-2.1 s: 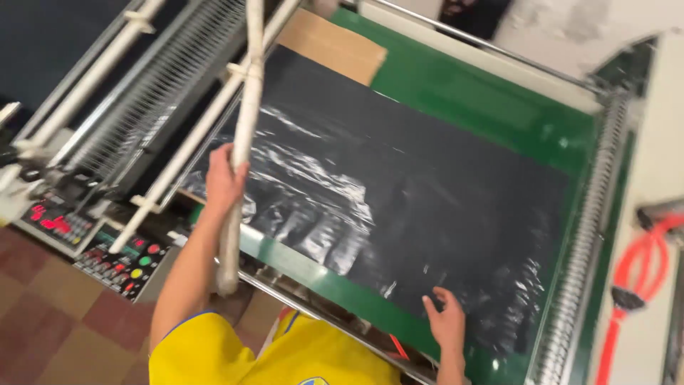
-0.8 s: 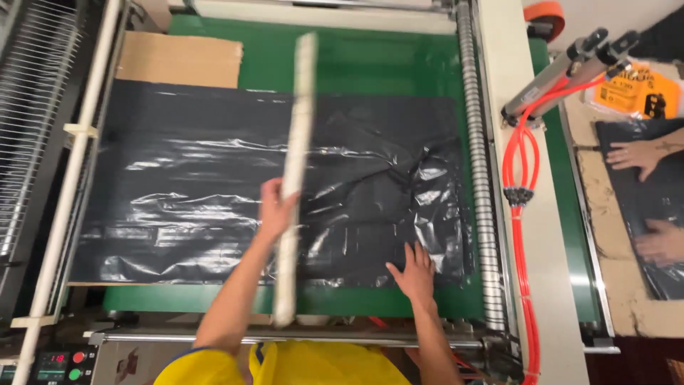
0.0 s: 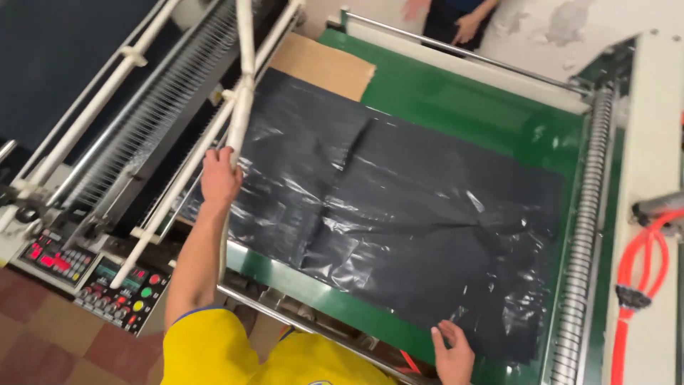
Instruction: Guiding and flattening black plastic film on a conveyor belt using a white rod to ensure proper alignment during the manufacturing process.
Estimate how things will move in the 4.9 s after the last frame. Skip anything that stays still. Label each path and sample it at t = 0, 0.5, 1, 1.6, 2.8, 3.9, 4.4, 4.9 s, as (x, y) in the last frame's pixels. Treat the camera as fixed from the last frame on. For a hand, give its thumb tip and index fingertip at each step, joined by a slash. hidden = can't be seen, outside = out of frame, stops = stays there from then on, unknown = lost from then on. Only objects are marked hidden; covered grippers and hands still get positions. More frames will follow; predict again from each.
white rod: (237, 134) (487, 232) (373, 161) (222, 158) (270, 184) (488, 234) (271, 153) (132, 183)
black plastic sheet: (283, 166) (352, 198) (373, 208) (421, 229) hidden hidden hidden hidden
black plastic sheet: hidden hidden hidden (258, 159) (376, 221) hidden hidden hidden
black plastic sheet: hidden hidden hidden hidden hidden (332, 187) (376, 208) (385, 217)
left hand: (240, 170)/(234, 153) (484, 252)/(474, 236) (378, 190)/(362, 176) (227, 182)/(215, 166) (282, 209)/(259, 189) (477, 242)/(476, 238) (274, 191)/(262, 172) (147, 209)/(126, 196)
right hand: (437, 329)/(442, 324) (441, 344)/(440, 340) (464, 320)/(480, 313) (436, 296)/(441, 290) (459, 322)/(481, 312) (439, 333)/(437, 330) (436, 308)/(456, 295) (368, 261)/(373, 252)

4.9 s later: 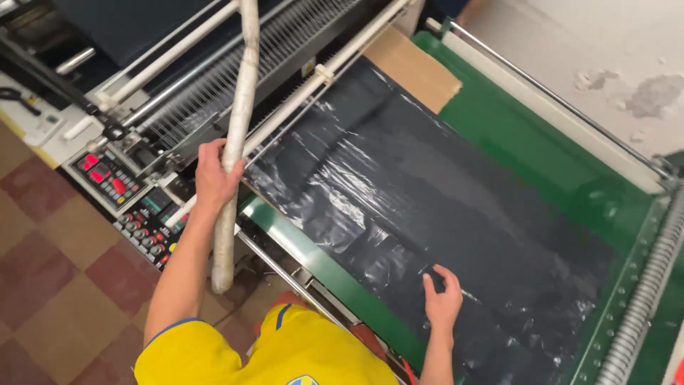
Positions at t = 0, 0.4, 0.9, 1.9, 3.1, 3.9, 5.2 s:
white rod: (237, 134) (410, 197) (553, 308) (303, 163) (342, 188) (506, 282) (333, 164)
black plastic sheet: (315, 134) (379, 165) (428, 211) (489, 279) hidden hidden hidden
black plastic sheet: hidden hidden hidden (367, 155) (430, 230) hidden hidden
black plastic sheet: hidden hidden hidden hidden hidden (409, 202) (494, 269)
left hand: (244, 163)/(228, 144) (404, 207)/(398, 186) (547, 318)/(544, 297) (307, 197)/(294, 175) (342, 208)/(332, 190) (503, 295)/(499, 272) (332, 191)/(323, 168)
right hand: (429, 278)/(435, 270) (467, 344)/(466, 341) outside (480, 329)/(485, 322) (502, 364)/(522, 369) (482, 383)/(479, 382) (440, 333)/(444, 326)

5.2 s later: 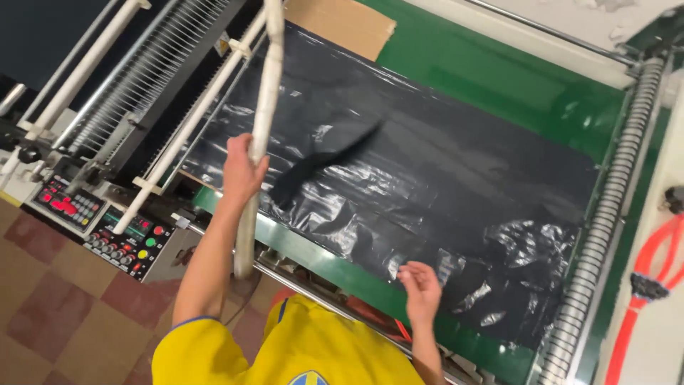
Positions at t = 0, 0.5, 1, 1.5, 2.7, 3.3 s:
white rod: (261, 130) (494, 232) (383, 169) (252, 137) (336, 173) (256, 112)
black plastic sheet: (294, 118) (371, 163) (395, 177) stops
left hand: (268, 158)/(252, 137) (486, 247)/(486, 221) (373, 189)/(365, 168) (263, 171)/(245, 156) (336, 190)/(337, 172) (263, 151)/(252, 130)
right hand: (406, 273)/(411, 265) (439, 322)/(439, 318) (472, 299)/(480, 298) (421, 261)/(425, 256) (381, 285)/(382, 279) (395, 268)/(397, 262)

